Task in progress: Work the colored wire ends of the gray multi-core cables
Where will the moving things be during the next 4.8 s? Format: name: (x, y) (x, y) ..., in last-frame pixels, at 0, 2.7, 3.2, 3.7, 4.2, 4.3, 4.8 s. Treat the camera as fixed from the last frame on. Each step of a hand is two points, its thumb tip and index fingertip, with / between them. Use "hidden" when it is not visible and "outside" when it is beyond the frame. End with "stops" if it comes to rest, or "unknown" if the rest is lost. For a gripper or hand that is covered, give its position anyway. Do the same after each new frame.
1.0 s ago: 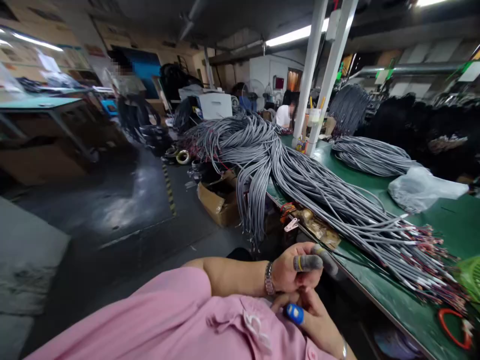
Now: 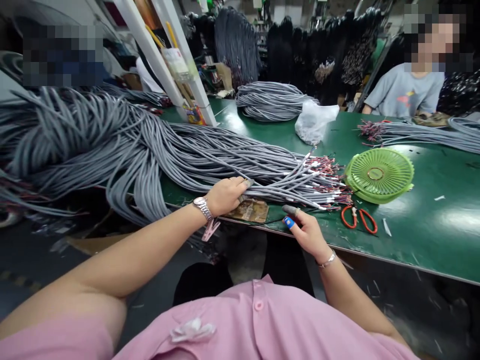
bunch of gray multi-core cables: (146, 195) (160, 221) (158, 213) (153, 203) (154, 207) (154, 205) (154, 212)
right hand: (289, 222)/(285, 208) (192, 276)/(197, 277) (194, 266)/(199, 268) (194, 273)/(199, 274) (191, 281)/(200, 281) (190, 282)/(199, 283) (187, 267)/(197, 263)

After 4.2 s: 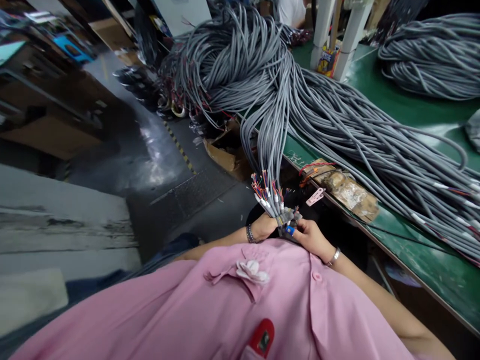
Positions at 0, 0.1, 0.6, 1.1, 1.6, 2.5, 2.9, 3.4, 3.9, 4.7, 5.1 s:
left hand: (290, 216)/(297, 216) (291, 216)/(296, 217) (295, 225)/(292, 230) (290, 225)/(291, 228) (290, 218)/(290, 218) (291, 221)/(290, 221) (288, 218)/(288, 218) (289, 217)/(288, 219) (290, 217)/(288, 220) (289, 217)/(286, 220) (303, 215)/(299, 218)
right hand: (288, 231)/(289, 234) (287, 232)/(289, 234) (296, 223)/(298, 222) (297, 223)/(299, 225) (299, 224)/(299, 226) (296, 221)/(297, 220) (296, 220)/(297, 221) (294, 225)/(294, 227) (298, 223)/(298, 216) (324, 214)/(316, 217) (326, 200)/(315, 204)

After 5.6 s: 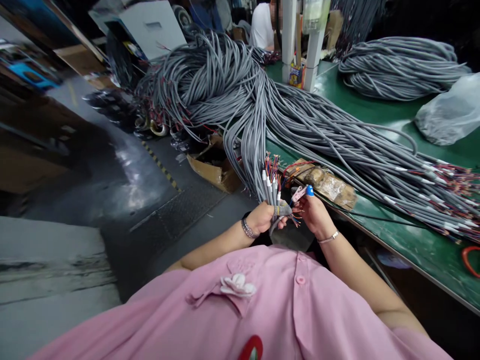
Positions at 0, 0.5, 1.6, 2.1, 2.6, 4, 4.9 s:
left hand: (290, 210)/(287, 213) (292, 211)/(289, 214) (288, 208)/(286, 214) (286, 211)/(284, 215) (289, 208)/(287, 212) (285, 218)/(283, 222) (289, 208)/(288, 212)
right hand: (309, 189)/(297, 195) (311, 187)/(299, 195) (307, 185)/(298, 191) (312, 188)/(298, 195) (307, 185)/(298, 191) (288, 214)/(290, 217) (309, 188)/(300, 193)

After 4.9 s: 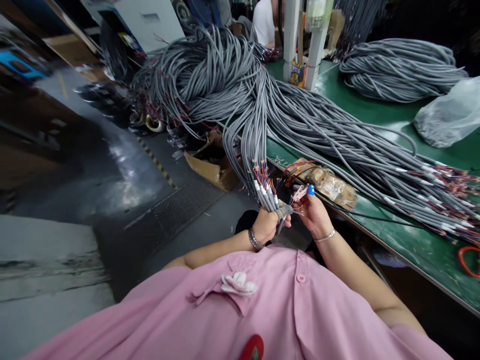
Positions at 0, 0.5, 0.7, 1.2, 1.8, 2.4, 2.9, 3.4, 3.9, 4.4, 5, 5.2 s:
left hand: (291, 208)/(289, 211) (289, 209)/(287, 213) (287, 208)/(287, 212) (288, 207)/(286, 211) (286, 211)/(284, 214) (289, 204)/(285, 210) (287, 206)/(283, 211) (291, 220)/(286, 223) (286, 213)/(285, 215) (286, 219)/(286, 223) (283, 212)/(284, 214) (281, 211)/(282, 214)
right hand: (310, 188)/(301, 193) (317, 188)/(300, 195) (310, 188)/(301, 193) (309, 186)/(299, 193) (317, 189)/(298, 196) (308, 189)/(300, 193) (312, 191)/(301, 197) (291, 213)/(290, 216) (293, 215)/(291, 213) (288, 214)/(287, 215) (290, 211)/(290, 214) (292, 211)/(291, 211)

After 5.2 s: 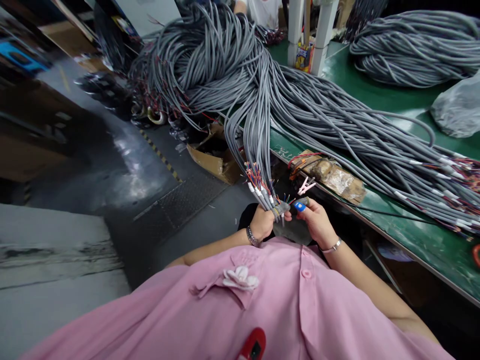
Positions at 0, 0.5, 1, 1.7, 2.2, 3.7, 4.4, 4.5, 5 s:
left hand: (286, 205)/(287, 208) (287, 206)/(288, 209) (286, 204)/(286, 206) (285, 203)/(285, 204) (287, 208)/(286, 209) (289, 211)/(286, 216) (290, 217)/(286, 222) (288, 215)/(285, 220) (287, 210)/(286, 214)

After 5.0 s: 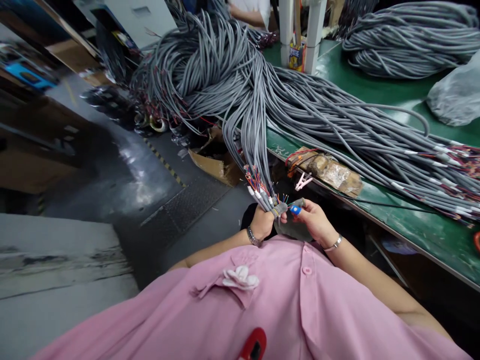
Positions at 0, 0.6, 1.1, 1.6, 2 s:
left hand: (285, 205)/(284, 210) (282, 204)/(282, 207) (283, 204)/(281, 209) (293, 197)/(291, 200) (296, 197)/(293, 201)
right hand: (292, 209)/(294, 209) (291, 213)/(292, 213) (309, 194)/(301, 197) (312, 176)/(301, 182) (315, 174)/(302, 182)

